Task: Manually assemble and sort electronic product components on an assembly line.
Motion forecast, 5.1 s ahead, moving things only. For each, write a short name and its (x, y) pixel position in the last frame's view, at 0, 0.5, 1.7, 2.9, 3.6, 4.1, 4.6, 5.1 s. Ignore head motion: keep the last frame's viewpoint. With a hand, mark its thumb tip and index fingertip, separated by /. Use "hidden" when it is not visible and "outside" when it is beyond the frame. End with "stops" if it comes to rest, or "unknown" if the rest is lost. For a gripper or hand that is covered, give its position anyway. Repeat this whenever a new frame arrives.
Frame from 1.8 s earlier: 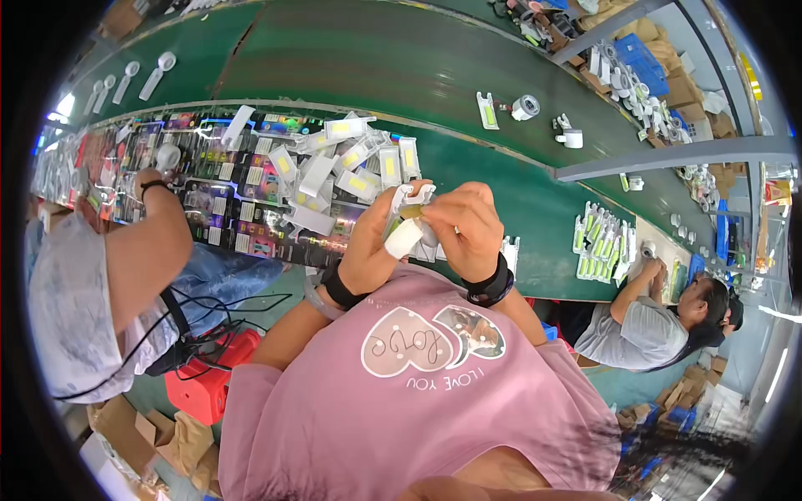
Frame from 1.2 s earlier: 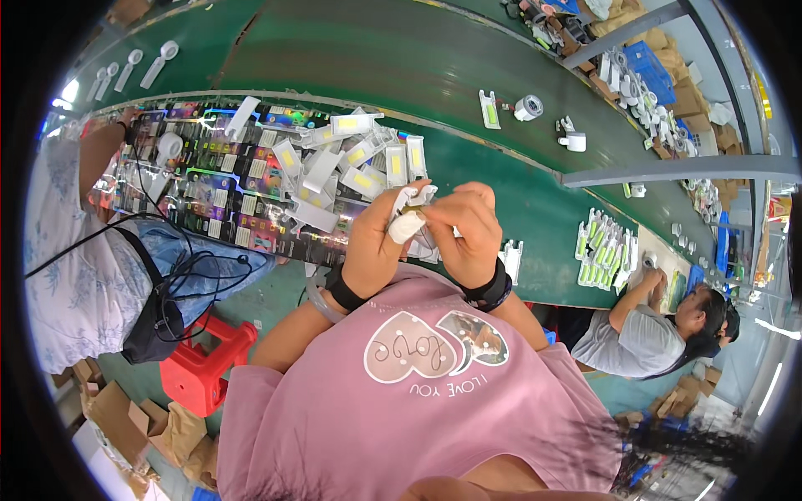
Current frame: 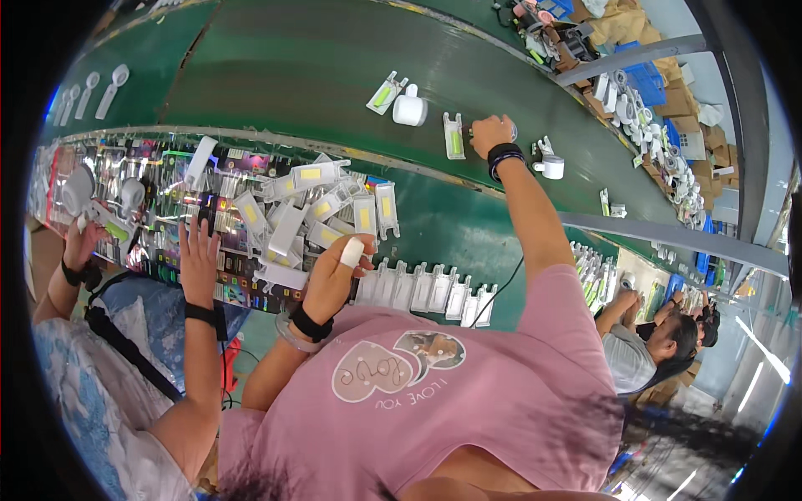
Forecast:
white mini fan assembly with green battery: (482, 134) (447, 187) (376, 355) (383, 391) (385, 394) (389, 367) (398, 323) (401, 217)
left hand: (354, 244)/(371, 240) (352, 254)/(354, 226) (387, 305)/(387, 269) (387, 342)/(395, 294) (392, 336)/(396, 287) (380, 313)/(396, 286) (397, 278)/(402, 263) (406, 194)/(404, 174)
right hand: (477, 135)/(479, 129) (452, 186)/(445, 182) (409, 302)/(413, 299) (400, 321)/(403, 325) (400, 324)/(403, 329) (397, 315)/(395, 318) (408, 289)/(411, 282) (418, 191)/(419, 186)

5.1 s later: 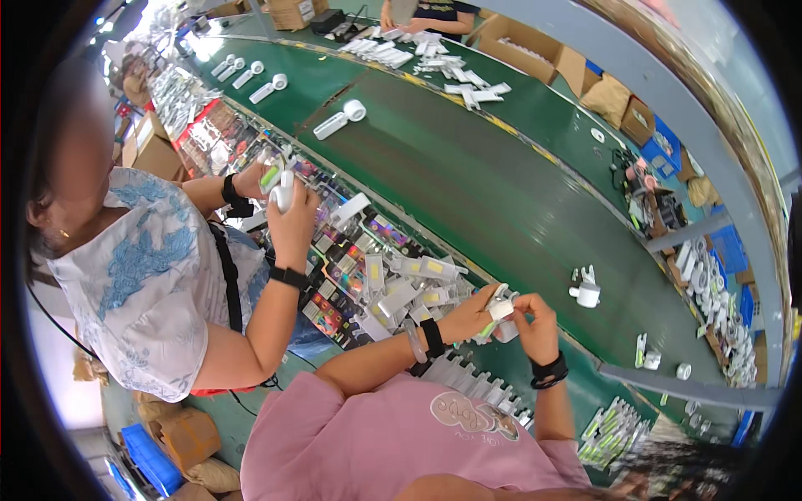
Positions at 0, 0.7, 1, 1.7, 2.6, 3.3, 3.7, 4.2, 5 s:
white mini fan assembly with green battery: (500, 318) (489, 220) stops
white mini fan assembly with green battery: (585, 289) (588, 294) (576, 298) (546, 296) (453, 356) (448, 373) (450, 377) (454, 384) (452, 389)
left hand: (505, 309)/(508, 294) (467, 325)/(480, 322) (465, 329)/(478, 325) (462, 336)/(475, 310) (453, 366)/(465, 347) (451, 374)/(470, 349) (449, 386)/(471, 352) (451, 397)/(475, 361) (450, 398)/(473, 367)
right hand: (514, 310)/(516, 306) (587, 288)/(592, 286) (575, 278)/(586, 274) (565, 285)/(551, 287) (489, 368)/(491, 361) (474, 379)/(477, 374) (469, 386)/(473, 386) (466, 391)/(467, 391) (462, 391)/(464, 391)

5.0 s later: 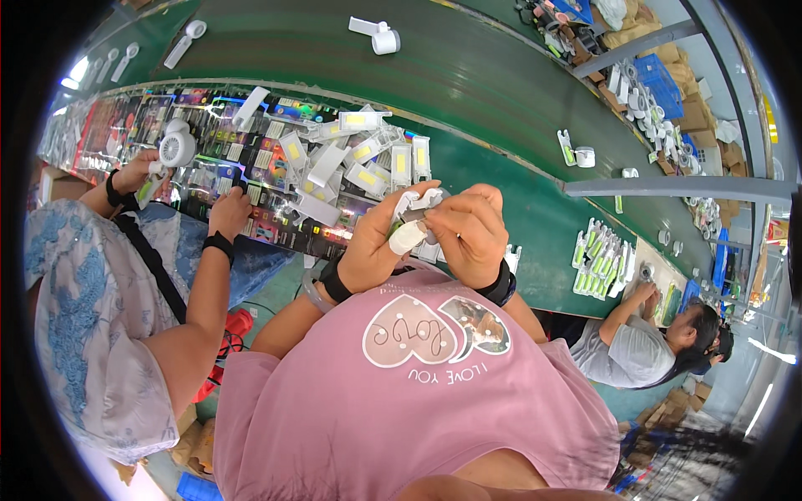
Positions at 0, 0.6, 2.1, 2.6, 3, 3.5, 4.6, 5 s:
white mini fan assembly with green battery: (416, 213) (416, 213) (450, 57) stops
white mini fan assembly with green battery: (578, 153) (578, 153) (523, 135) (439, 217) (425, 204) (428, 200) (433, 211) (431, 215)
left hand: (419, 230)/(430, 189) (413, 216)/(426, 194) (421, 195)/(425, 178) (426, 220)/(431, 183) (428, 214)/(427, 192) (422, 210)/(432, 179) (434, 227)/(445, 189) (435, 222)/(443, 187)
right hand: (429, 222)/(431, 214) (427, 223)/(427, 221) (541, 126)/(529, 137) (450, 238)/(434, 231) (454, 201)/(456, 194) (447, 207)/(451, 196) (444, 219)/(446, 212) (442, 222)/(445, 217)

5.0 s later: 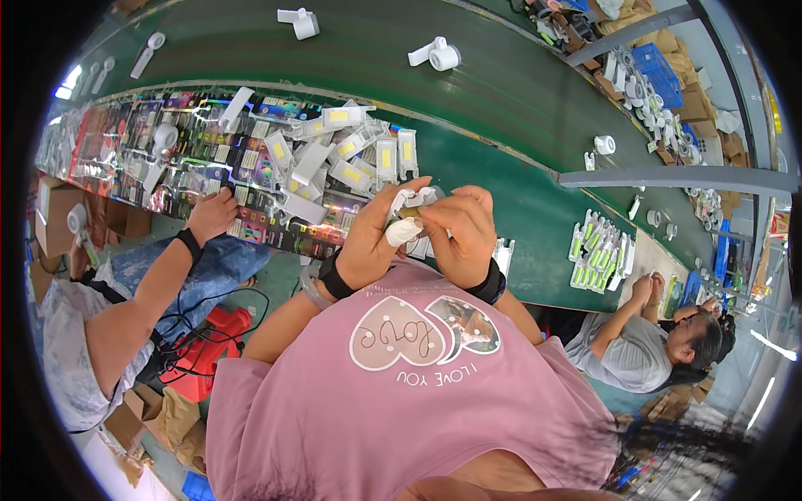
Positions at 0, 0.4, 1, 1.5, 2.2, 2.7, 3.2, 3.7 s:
white mini fan assembly with green battery: (411, 210) (410, 205) (495, 103) (421, 65) stops
white mini fan assembly with green battery: (601, 148) (601, 148) (601, 148) (601, 148) (593, 122) (556, 82) (370, 203) (323, 257)
left hand: (415, 218)/(424, 181) (408, 210)/(421, 187) (393, 219)/(403, 207) (390, 217)/(398, 208) (397, 217)/(404, 206) (408, 205)/(411, 165) (411, 204)/(418, 175) (377, 186)/(402, 190)
right hand: (424, 218)/(426, 212) (419, 212)/(420, 209) (491, 102)/(496, 103) (564, 141)/(575, 136) (563, 145)/(567, 145) (536, 132)/(528, 116) (434, 204)/(426, 160) (426, 199)/(423, 196)

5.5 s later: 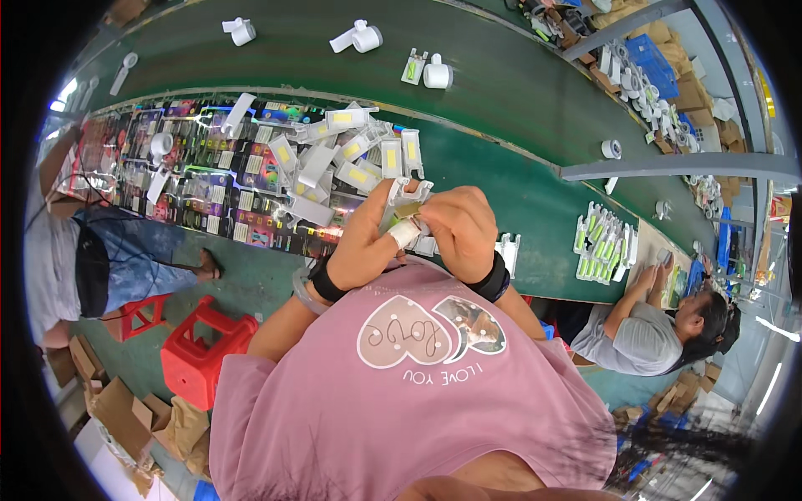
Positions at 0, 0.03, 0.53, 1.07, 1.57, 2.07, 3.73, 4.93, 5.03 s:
white mini fan assembly with green battery: (407, 207) (408, 207) (407, 212) (407, 209) (459, 125) (437, 63) stops
white housing with yellow LED panel: (311, 212) (311, 212) (311, 212) (311, 212) (311, 212) (311, 212) (311, 212) (285, 217) (273, 214)
left hand: (410, 227)/(415, 185) (409, 228)/(415, 185) (410, 221)/(417, 187) (409, 214)/(420, 189) (388, 214)/(391, 194) (242, 249)/(243, 240) (314, 221)/(331, 202) (272, 220)/(282, 199) (267, 220)/(274, 199)
right hand: (425, 215)/(428, 210) (424, 214)/(428, 210) (422, 214)/(427, 210) (420, 217)/(424, 215) (482, 107)/(483, 108) (502, 138)/(503, 135) (497, 261)/(505, 253) (320, 210)/(305, 195) (317, 211)/(303, 195)

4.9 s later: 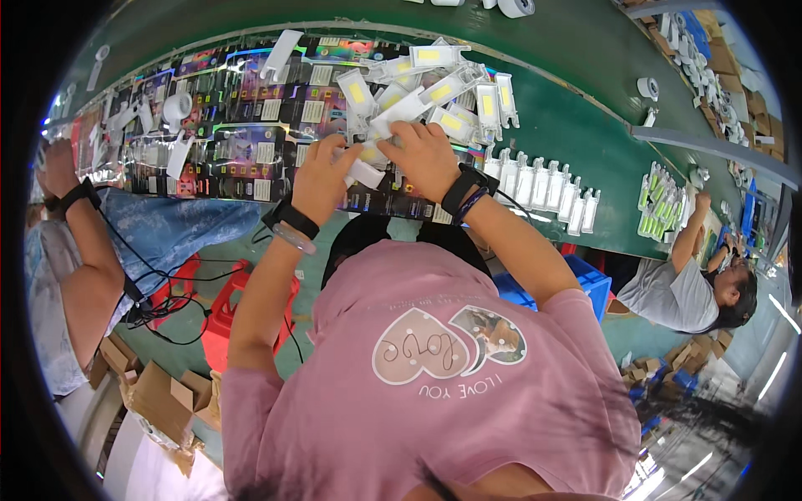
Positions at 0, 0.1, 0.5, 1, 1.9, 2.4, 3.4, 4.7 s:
white housing with yellow LED panel: (365, 174) (351, 171) (316, 174) (379, 228) (451, 193) (451, 193) (451, 193) hidden
white housing with yellow LED panel: (372, 154) (366, 155) (346, 154) (363, 135) (473, 182) stops
white housing with yellow LED panel: hidden hidden hidden hidden hidden (375, 190) (426, 179) hidden
white housing with yellow LED panel: hidden hidden hidden (357, 152) (357, 152) (353, 155) (370, 169) (385, 180)
white rectangular housing cover: (401, 113) (401, 113) (401, 113) (401, 113) (401, 113) (401, 113) (401, 113) (402, 141)
left hand: (339, 177)/(353, 152) (333, 177)/(343, 152) (300, 185)/(309, 164) (360, 224)/(382, 200) (412, 185)/(413, 154) (336, 190)/(345, 167) (365, 202)/(376, 187) (377, 198)/(391, 180)
right hand: (402, 162)/(383, 145) (399, 163)/(380, 145) (371, 179)/(362, 162) (389, 166)/(395, 158) (464, 205)/(467, 197) (396, 190)/(389, 179) (423, 191)/(447, 162) (404, 164)/(415, 135)

